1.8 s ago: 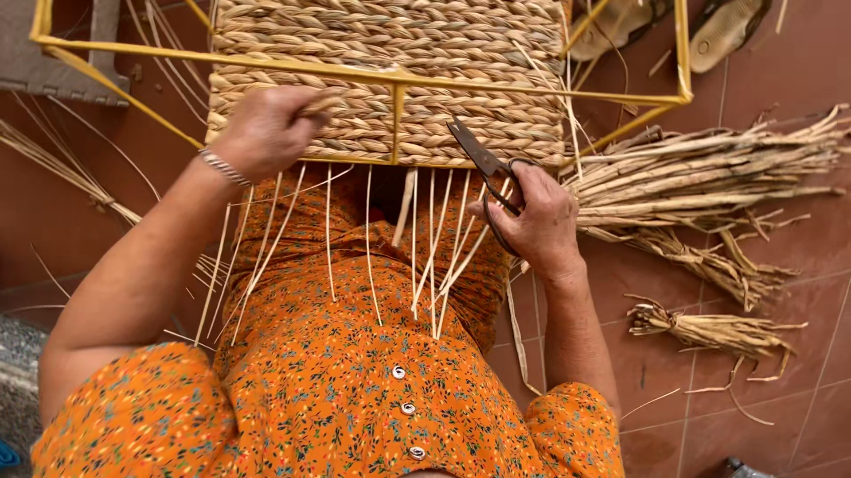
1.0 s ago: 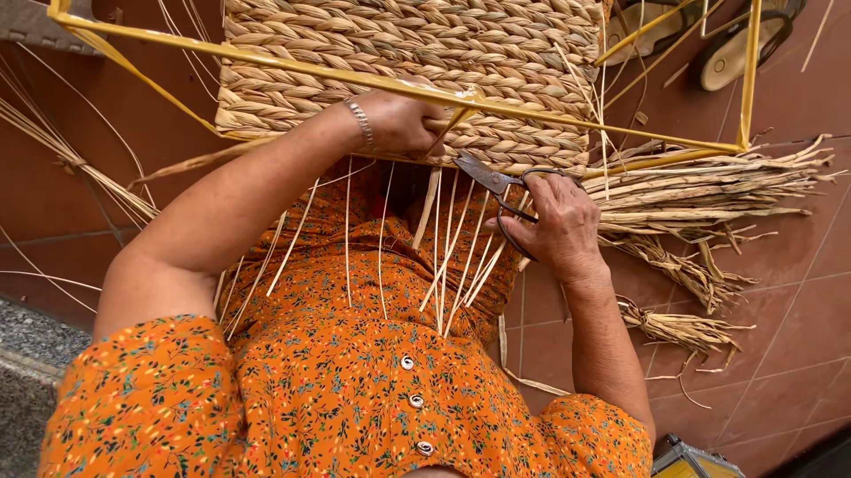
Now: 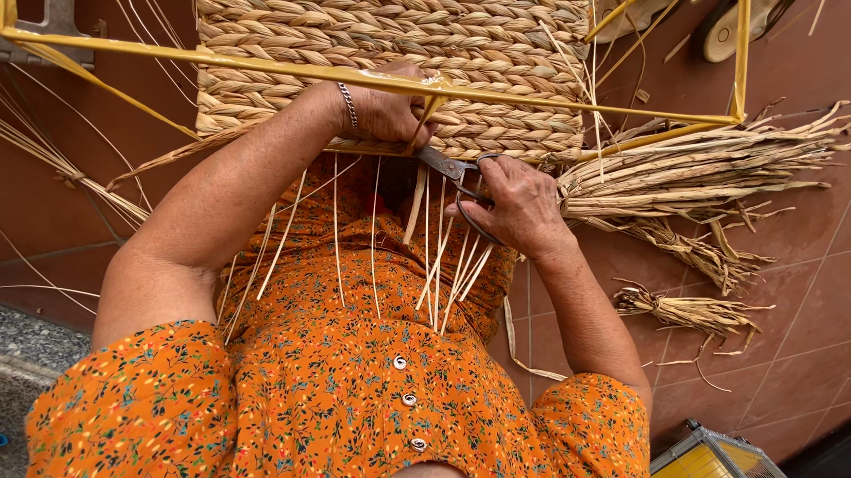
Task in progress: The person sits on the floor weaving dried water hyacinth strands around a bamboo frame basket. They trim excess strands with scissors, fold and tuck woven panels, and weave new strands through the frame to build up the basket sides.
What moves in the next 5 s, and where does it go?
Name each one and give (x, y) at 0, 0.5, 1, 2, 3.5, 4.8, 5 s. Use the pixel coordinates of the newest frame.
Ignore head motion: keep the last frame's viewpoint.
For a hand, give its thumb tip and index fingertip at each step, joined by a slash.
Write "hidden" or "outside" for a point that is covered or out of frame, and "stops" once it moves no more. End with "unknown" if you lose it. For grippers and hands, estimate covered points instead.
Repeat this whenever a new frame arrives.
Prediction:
woven basket with yellow frame: (391, 74) (389, 75) (387, 75) (383, 55) (383, 33) (390, 51) (390, 50)
dark metal scissors: (456, 173) (453, 177) (450, 177) (438, 110) (359, 93) (410, 104) (411, 104)
small bunch of hyacinth strand offcuts: (199, 146) (195, 148) (193, 146) hidden (288, 54) (176, 160) (176, 161)
left hand: (423, 141)/(410, 133) (423, 138)/(399, 130) (424, 134)/(397, 119) (266, 79)/(279, 64) (299, 80)/(287, 85) (339, 104)/(333, 108) (337, 99)/(336, 105)
right hand: (453, 211)/(484, 171) (446, 209)/(484, 191) (437, 207)/(481, 191) (446, 151)/(466, 97) (380, 124)/(374, 72) (432, 135)/(432, 82) (430, 135)/(436, 83)

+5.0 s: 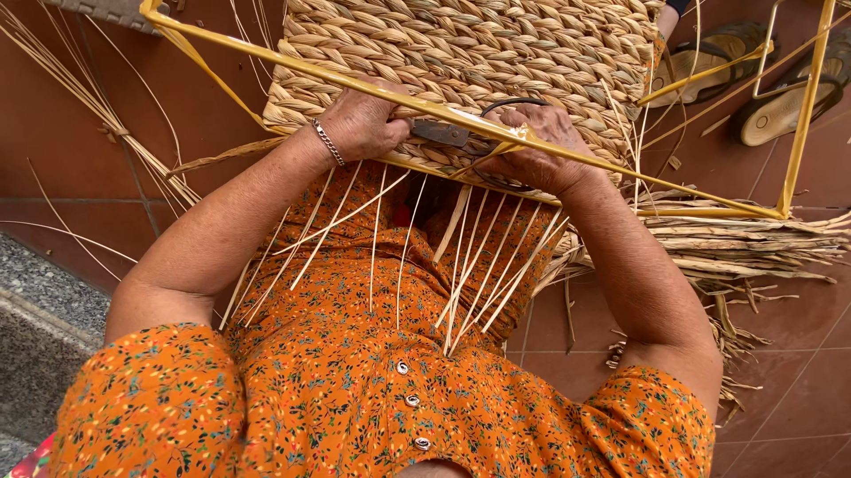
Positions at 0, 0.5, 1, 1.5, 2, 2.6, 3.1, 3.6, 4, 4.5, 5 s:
woven basket with yellow frame: (459, 86) (457, 82) (459, 86) (461, 82) (462, 82) (460, 81) (460, 69) (455, 53) (454, 53) (452, 41) (440, 31)
dark metal scissors: (465, 137) (510, 132) (477, 139) (467, 138) (464, 140) (459, 140) (461, 140) (529, 91) (463, 19) (443, 4) (435, 7)
small bunch of hyacinth strand offcuts: (239, 150) (337, 117) (326, 124) (342, 106) (343, 92) (340, 90) (345, 83) (274, 165) (228, 144) (213, 121) (245, 82)
left hand: (398, 120)/(395, 125) (403, 102)/(403, 99) (403, 99)/(401, 108) (405, 89)/(395, 94) (387, 81)/(382, 86) (382, 78)/(379, 82) (380, 77)/(377, 84) (346, 154)/(337, 150) (263, 147)/(264, 144) (249, 126)/(254, 130) (268, 74)/(290, 77)
right hand: (477, 168)/(492, 122) (514, 162)/(532, 122) (489, 168)/(502, 121) (474, 170)/(491, 122) (468, 161)/(491, 123) (463, 166)/(488, 139) (458, 165)/(485, 140) (526, 129)/(556, 99) (458, 55)/(495, 22) (440, 44)/(470, 28) (431, 44)/(473, 44)

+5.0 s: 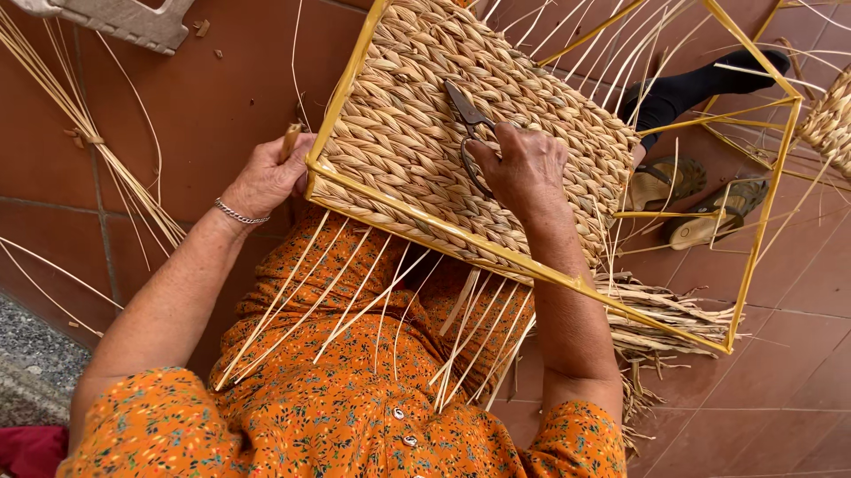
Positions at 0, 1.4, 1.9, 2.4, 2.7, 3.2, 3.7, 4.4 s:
woven basket with yellow frame: (472, 139) (473, 145) (471, 148) (467, 175) (459, 206) (466, 253) stops
dark metal scissors: (473, 122) (459, 133) (452, 127) (528, 262) (573, 365) (532, 334) (527, 348) (527, 348)
small bunch of hyacinth strand offcuts: (287, 146) (295, 134) (295, 128) (256, 152) (237, 145) (306, 314) (324, 307) (389, 309)
left hand: (314, 146)/(328, 146) (324, 135)/(326, 160) (316, 129)/(339, 151) (290, 154)/(303, 161) (267, 145)/(269, 127) (328, 306)/(348, 284) (377, 364)/(389, 354) (430, 305)/(446, 280)
right hand: (466, 151)/(499, 158) (461, 154)/(480, 156) (448, 151)/(475, 140) (534, 279)/(547, 259) (566, 357)/(576, 351) (520, 317)/(533, 319) (551, 338)/(553, 335) (417, 304)/(416, 295)

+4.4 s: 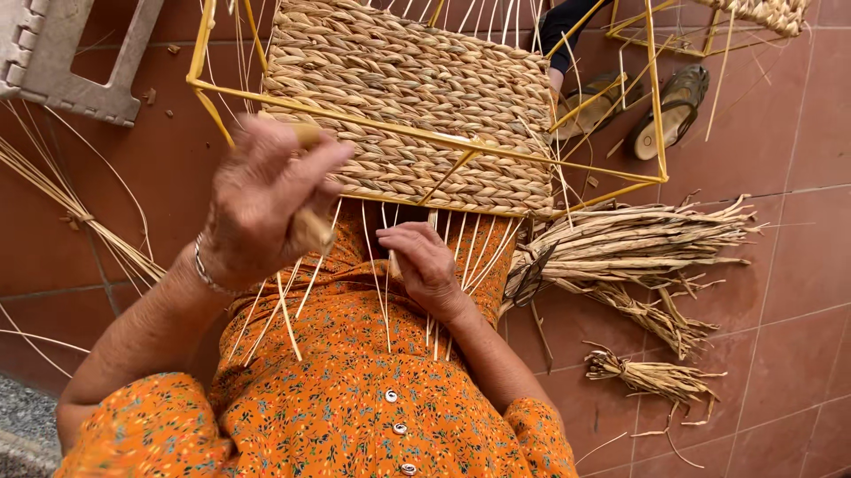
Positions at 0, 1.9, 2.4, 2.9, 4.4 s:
woven basket with yellow frame: (410, 109) (341, 99) (383, 145) (409, 163) (391, 55)
right hand: (388, 252)/(382, 240) (450, 240)/(438, 225) (551, 221)/(581, 206) (566, 192)/(562, 181) (589, 81)/(573, 87)

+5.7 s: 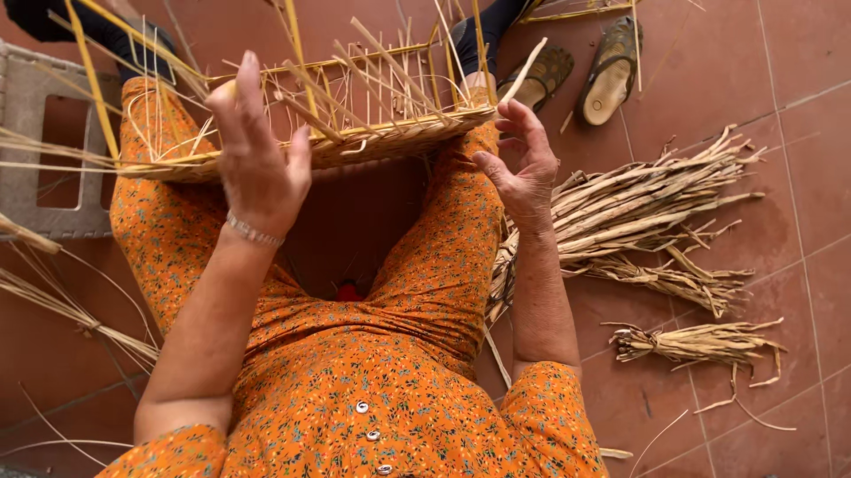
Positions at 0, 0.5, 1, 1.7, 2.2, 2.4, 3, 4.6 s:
woven basket with yellow frame: (306, 117) (298, 119) (289, 118) (283, 122) (278, 122) (280, 120) (288, 127) (316, 126)
left hand: (309, 131)/(249, 67) (400, 134)/(377, 72) (456, 105)/(442, 88) (441, 101)/(432, 98) (397, 106)/(392, 94) (390, 131)/(380, 120) (389, 180)/(374, 143) (325, 49)/(335, 11)
right hand: (474, 154)/(509, 101) (414, 134)/(433, 78) (417, 130)/(430, 76) (410, 145)/(406, 136) (417, 133)/(420, 120) (418, 134)/(414, 127) (425, 133)/(432, 141) (469, 135)/(498, 97)

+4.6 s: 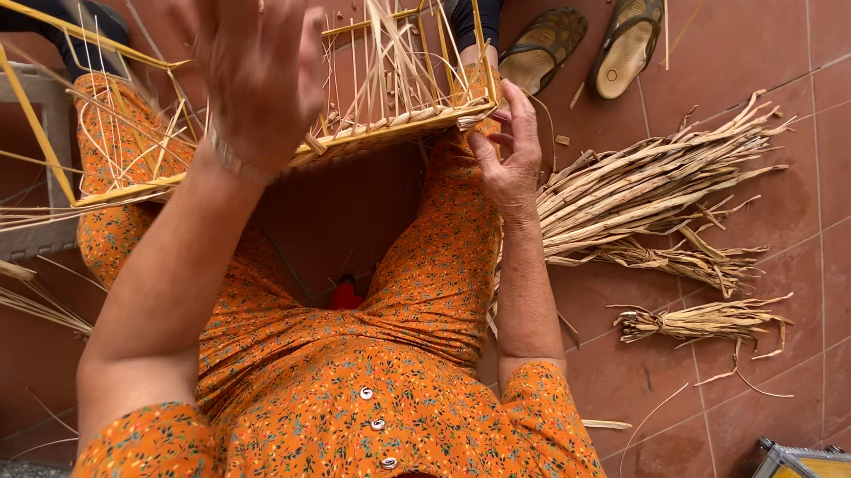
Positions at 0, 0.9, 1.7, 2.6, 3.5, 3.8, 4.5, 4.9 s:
left hand: (299, 54)/(306, 12) (462, 122)/(471, 113) (460, 121)/(458, 112) (452, 133)/(455, 117) (462, 134)/(463, 120) (465, 136)/(466, 121) (464, 112)/(477, 107) (458, 104)/(447, 113)
right hand: (472, 127)/(503, 83) (469, 133)/(476, 121) (480, 135)/(487, 118) (461, 118)/(476, 117) (464, 120)/(481, 112) (470, 118)/(480, 120) (468, 106)/(495, 112) (514, 100)/(504, 95)

